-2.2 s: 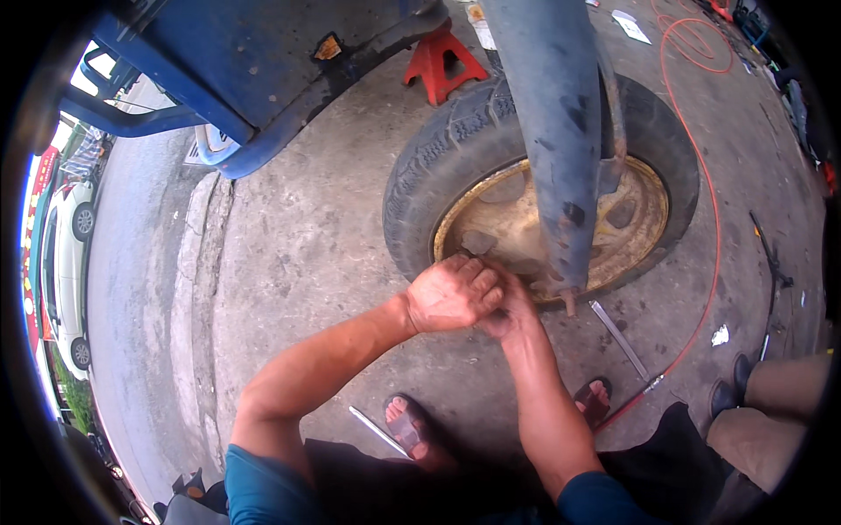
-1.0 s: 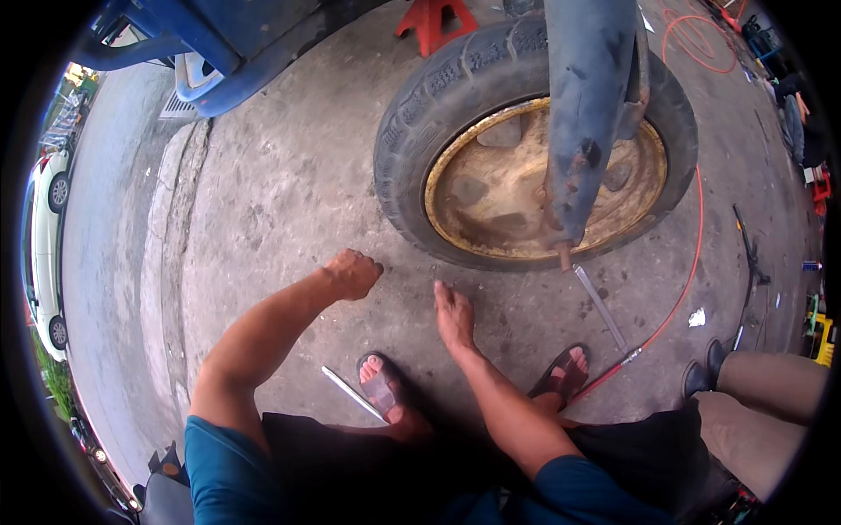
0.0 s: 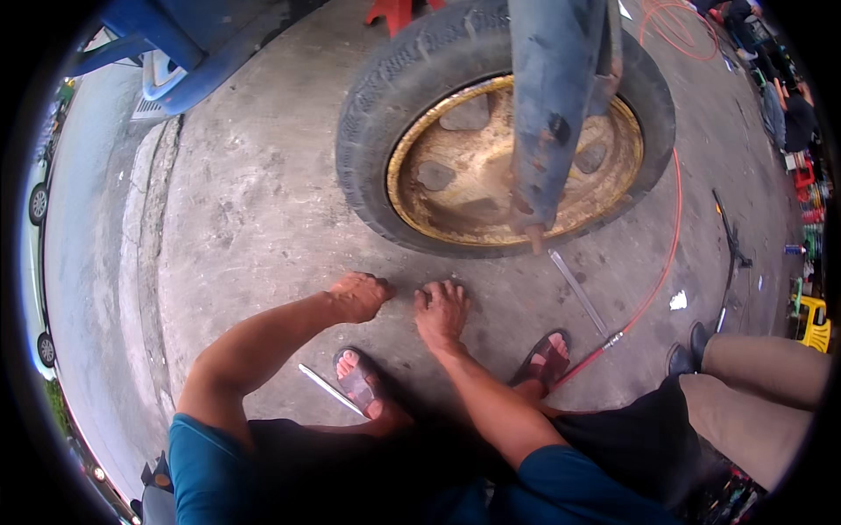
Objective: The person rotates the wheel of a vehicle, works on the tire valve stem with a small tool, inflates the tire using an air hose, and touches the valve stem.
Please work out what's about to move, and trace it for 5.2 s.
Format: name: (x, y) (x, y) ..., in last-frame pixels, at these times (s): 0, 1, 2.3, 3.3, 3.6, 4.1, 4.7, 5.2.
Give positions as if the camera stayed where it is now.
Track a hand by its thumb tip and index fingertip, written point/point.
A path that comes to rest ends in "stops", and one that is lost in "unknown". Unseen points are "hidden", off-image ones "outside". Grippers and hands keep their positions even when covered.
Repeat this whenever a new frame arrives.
wheel with black tire and yellow rim: (499, 147) (480, 155) (509, 153) (500, 156) (491, 157) (504, 157) (484, 163) (530, 151)
left hand: (372, 300)/(387, 294) (363, 48)/(377, 83) (312, 91)/(305, 80) (330, 71)/(349, 88) (311, 189)/(329, 174) (330, 80)/(349, 92) (323, 205)/(342, 188) (424, 109)/(371, 68)
right hand: (421, 291)/(428, 290) (602, 233)/(580, 225) (575, 233)/(561, 214) (595, 219)/(576, 201) (643, 182)/(619, 169) (602, 221)/(580, 205) (659, 150)/(628, 151) (642, 166)/(648, 119)

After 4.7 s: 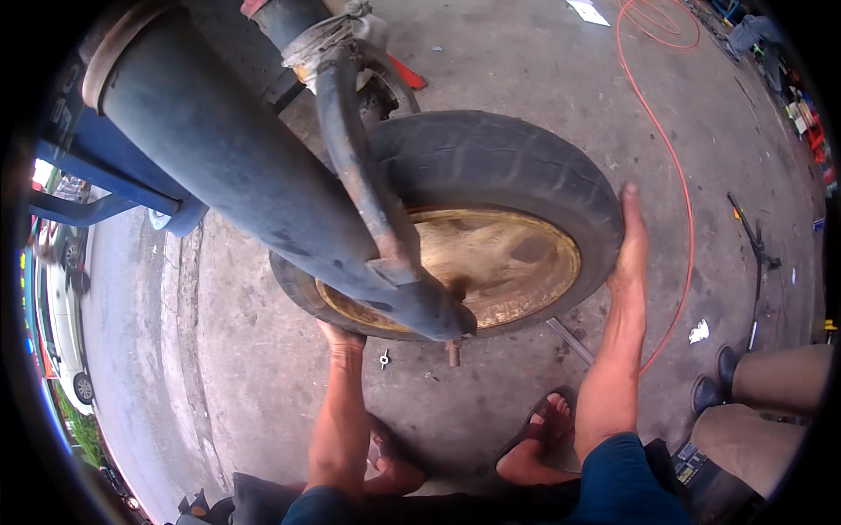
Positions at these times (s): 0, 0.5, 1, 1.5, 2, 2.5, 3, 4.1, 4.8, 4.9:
wheel with black tire and yellow rim: (453, 239) (476, 231) (463, 233) (457, 241) (464, 233) stops
left hand: (317, 294)/(334, 274) (333, 243)/(307, 191) (350, 247)/(319, 187) (323, 257)/(309, 197) (358, 260)/(339, 196) (337, 258)/(294, 199) (375, 382)/(371, 377) (541, 358)/(541, 349) (545, 271)/(544, 268) (547, 275)/(545, 272)
right hand: (633, 189)/(607, 191) (589, 234)/(609, 159) (563, 217)/(586, 150) (555, 239)/(576, 132) (563, 218)/(571, 134) (611, 241)/(643, 213) (600, 333)/(602, 329) (545, 315)/(545, 310) (567, 320)/(563, 318) (565, 323)/(562, 321)

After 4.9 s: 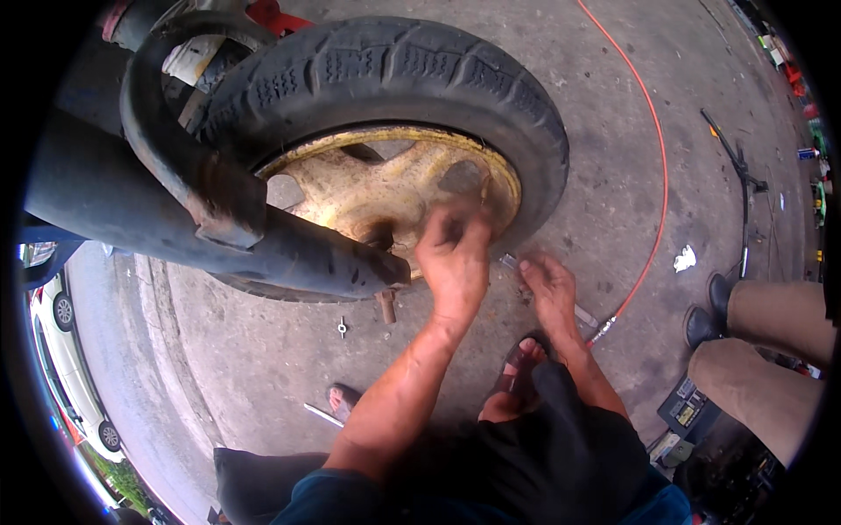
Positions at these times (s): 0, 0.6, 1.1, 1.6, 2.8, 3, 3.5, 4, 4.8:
small metal valve core tool: (342, 328) (342, 328) (342, 328) (343, 327) (478, 216) (480, 216) (482, 211) (475, 227) (481, 214)
left hand: (481, 214)/(480, 210) (491, 205)/(487, 200) (474, 309)/(467, 299) (358, 321)/(340, 313) (483, 219)/(478, 209) (480, 220)/(477, 212) (482, 217)/(472, 204) (477, 231)/(471, 220) (474, 216)/(476, 209)
right hand: (524, 264)/(521, 261) (522, 268)/(519, 263) (519, 260)/(516, 260) (500, 265)/(499, 262) (508, 184)/(479, 181) (507, 185)/(477, 185) (506, 191)/(476, 187) (498, 241)/(476, 234) (505, 192)/(475, 192)

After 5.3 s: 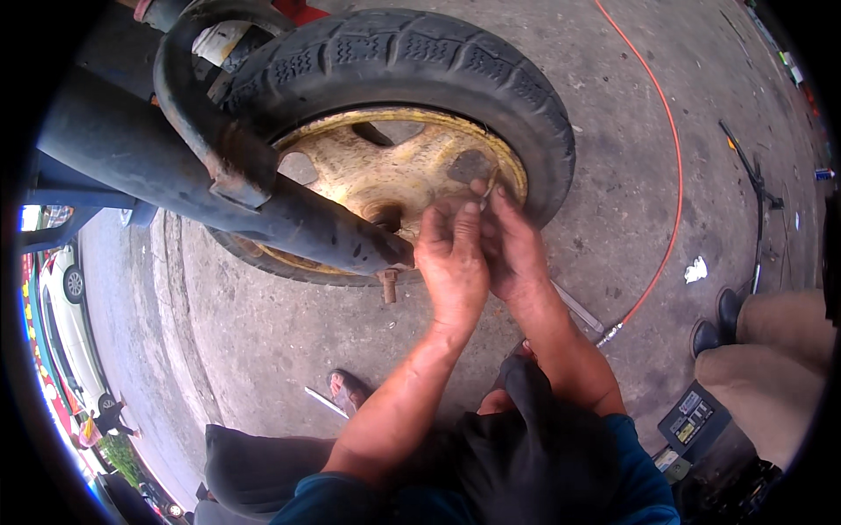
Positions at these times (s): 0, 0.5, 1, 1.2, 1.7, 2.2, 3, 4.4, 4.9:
small metal valve core tool: (482, 203) (486, 199) (487, 202) (513, 194) hidden hidden hidden hidden (436, 206)
left hand: (475, 207)/(480, 197) (495, 201)/(483, 189) (493, 210)/(478, 197) (518, 195)/(516, 197) (504, 207)/(498, 203) (500, 195)/(486, 182) (510, 202)/(494, 191) (431, 206)/(431, 196) (440, 215)/(430, 199)
right hand: (504, 191)/(479, 189) (514, 196)/(484, 191) (504, 194)/(480, 188) (537, 189)/(516, 183) (513, 202)/(489, 193) (508, 194)/(484, 182) (506, 207)/(487, 176) (453, 184)/(428, 181) (450, 192)/(425, 193)

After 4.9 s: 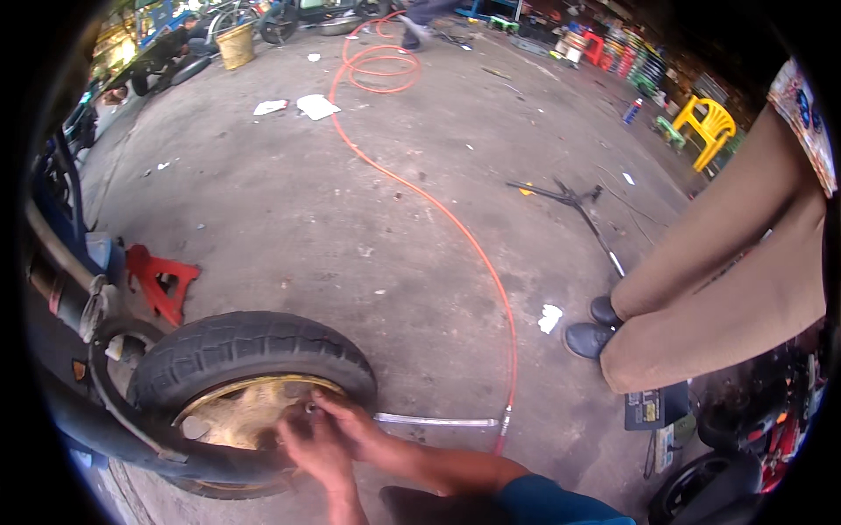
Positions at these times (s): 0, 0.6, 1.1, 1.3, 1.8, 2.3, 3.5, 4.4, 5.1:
small metal valve core tool: (311, 408) (325, 402) (316, 400) hidden hidden hidden hidden (321, 401) (327, 392)
left hand: (317, 413)/(305, 404) (324, 404)/(316, 393) (316, 403)/(313, 402) (332, 402)/(320, 390) (321, 388)/(336, 387) (326, 393)/(344, 390) (325, 398)/(329, 398) (314, 399)/(314, 390) (315, 396)/(315, 385)
right hand: (318, 392)/(303, 399) (331, 383)/(312, 389) (325, 384)/(310, 390) (338, 375)/(316, 380) (339, 369)/(322, 376) (344, 369)/(328, 375) (336, 378)/(315, 382) (332, 373)/(318, 379) (329, 377)/(317, 387)

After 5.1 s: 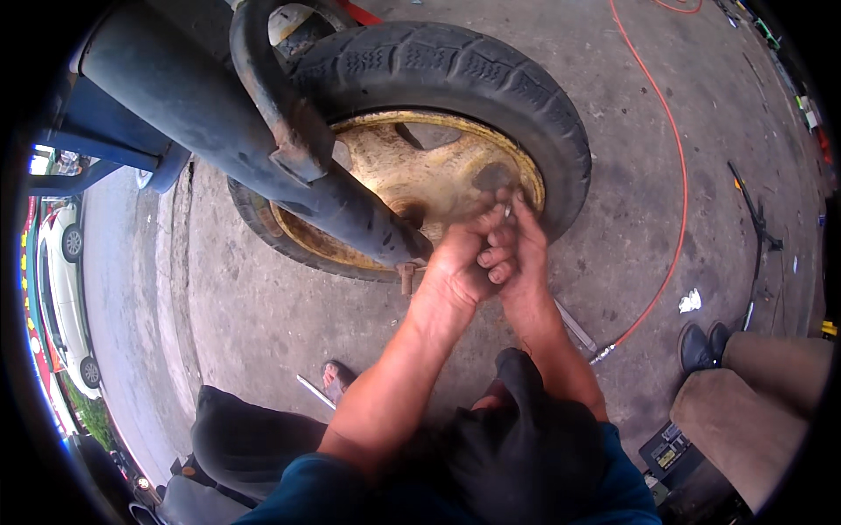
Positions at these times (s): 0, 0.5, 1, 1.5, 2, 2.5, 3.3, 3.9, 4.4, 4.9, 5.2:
small metal valve core tool: (507, 210) (486, 270) (471, 308) (513, 322) (516, 320) stops
orange air hose with red inflator and brass chuck: (685, 184) (685, 184) (685, 184) (695, 273) (698, 248) (659, 233) (676, 219) (679, 213) (680, 209) (680, 220) (679, 228)
left hand: (496, 206)/(503, 195) (509, 215)/(504, 199) (478, 309)/(476, 312) (508, 330)/(507, 319) (530, 311)/(534, 288) (490, 246)/(506, 234) (500, 222)/(510, 208) (495, 214)/(496, 198) (505, 218)/(498, 202) stops
right hand: (524, 197)/(501, 198) (523, 196)/(503, 194) (553, 372)/(552, 352) (610, 382)/(604, 368) (645, 330)/(646, 312) (550, 346)/(554, 333) (529, 256)/(526, 207) (521, 266)/(519, 207) (523, 260)/(521, 201) (523, 252)/(521, 198) (522, 251)/(520, 197)

